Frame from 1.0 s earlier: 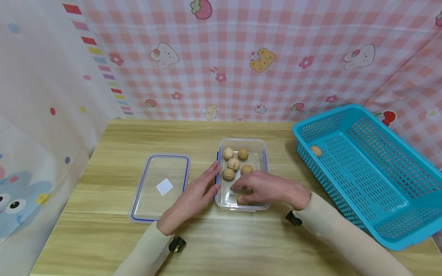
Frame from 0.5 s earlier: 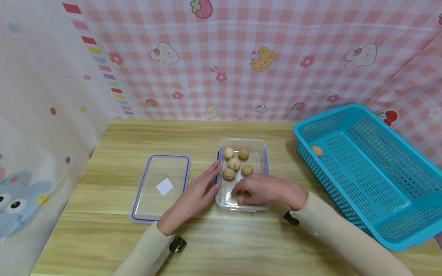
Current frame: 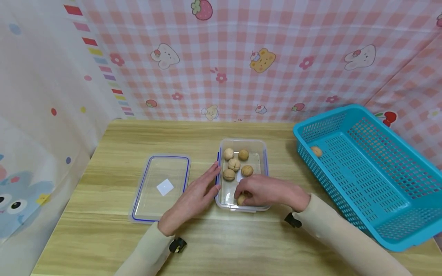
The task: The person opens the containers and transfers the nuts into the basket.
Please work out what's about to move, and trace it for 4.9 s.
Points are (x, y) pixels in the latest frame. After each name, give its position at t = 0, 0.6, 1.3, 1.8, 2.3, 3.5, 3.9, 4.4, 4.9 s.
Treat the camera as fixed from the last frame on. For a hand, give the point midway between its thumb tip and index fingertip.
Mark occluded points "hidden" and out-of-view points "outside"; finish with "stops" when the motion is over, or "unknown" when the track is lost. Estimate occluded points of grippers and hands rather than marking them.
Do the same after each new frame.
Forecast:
brown walnut: (242, 199) (245, 196) (251, 188) (270, 180) (292, 172) (338, 142) (337, 143) (333, 147) (331, 153)
right hand: (238, 199) (239, 195) (246, 186) (265, 178) (286, 171) (329, 138) (327, 139) (324, 143) (322, 148)

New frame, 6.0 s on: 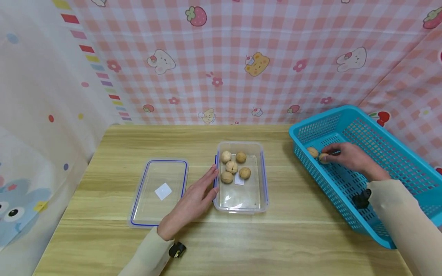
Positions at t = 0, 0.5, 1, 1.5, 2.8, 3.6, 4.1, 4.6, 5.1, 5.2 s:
right hand: (315, 153) (318, 152) (329, 143) (324, 146) (260, 153) (231, 157) (225, 163) (225, 168) (227, 171) (228, 171)

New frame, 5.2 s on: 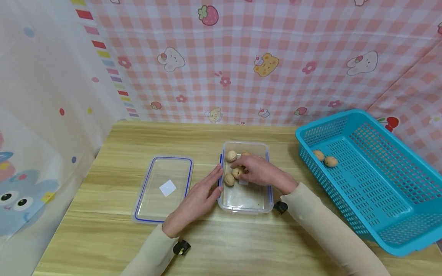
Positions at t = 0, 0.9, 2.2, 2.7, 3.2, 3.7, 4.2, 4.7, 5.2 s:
pale cracked walnut: (238, 172) (248, 168) (288, 165) (314, 163) (344, 150) (357, 143) (358, 143) (353, 145) (350, 151)
right hand: (233, 170) (243, 167) (285, 164) (309, 163) (338, 149) (350, 141) (348, 140) (343, 143) (340, 147)

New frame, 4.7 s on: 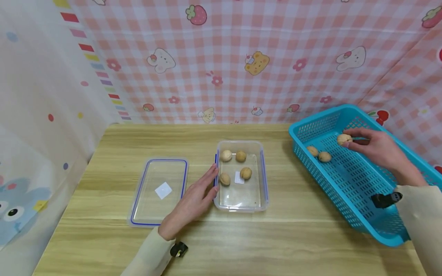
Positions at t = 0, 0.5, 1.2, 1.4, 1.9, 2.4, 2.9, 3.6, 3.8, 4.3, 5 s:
pale cracked walnut: (345, 140) (342, 146) (339, 152) (339, 153) (336, 154) stops
right hand: (335, 138) (333, 143) (331, 148) (330, 149) (329, 151) (333, 146) (341, 139) (342, 138) (337, 142) (309, 153) (269, 165)

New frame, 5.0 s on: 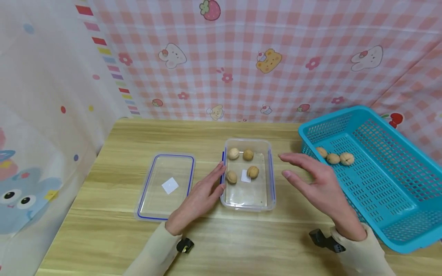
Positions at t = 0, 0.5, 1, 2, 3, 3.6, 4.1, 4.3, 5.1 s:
tan walnut: (231, 177) (231, 177) (231, 177) (231, 177) (233, 180) (234, 178) (238, 178) (241, 175) (259, 168)
right hand: (278, 164) (253, 169) (239, 169) (229, 174) (228, 178) (229, 177) (233, 177) (236, 176) (255, 167)

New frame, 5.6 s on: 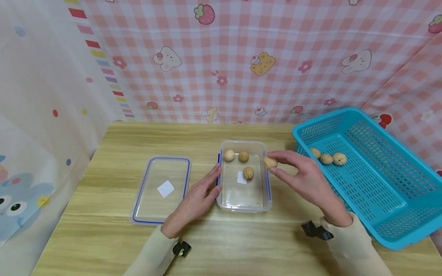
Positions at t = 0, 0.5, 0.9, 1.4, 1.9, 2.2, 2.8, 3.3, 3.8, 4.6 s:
tan walnut: (271, 162) (295, 159) (315, 156) (338, 151) (356, 145) (356, 140) (344, 134) (334, 134) (328, 139) (326, 149)
right hand: (267, 162) (290, 159) (309, 157) (332, 152) (348, 144) (347, 139) (334, 132) (324, 133) (319, 137) (318, 145)

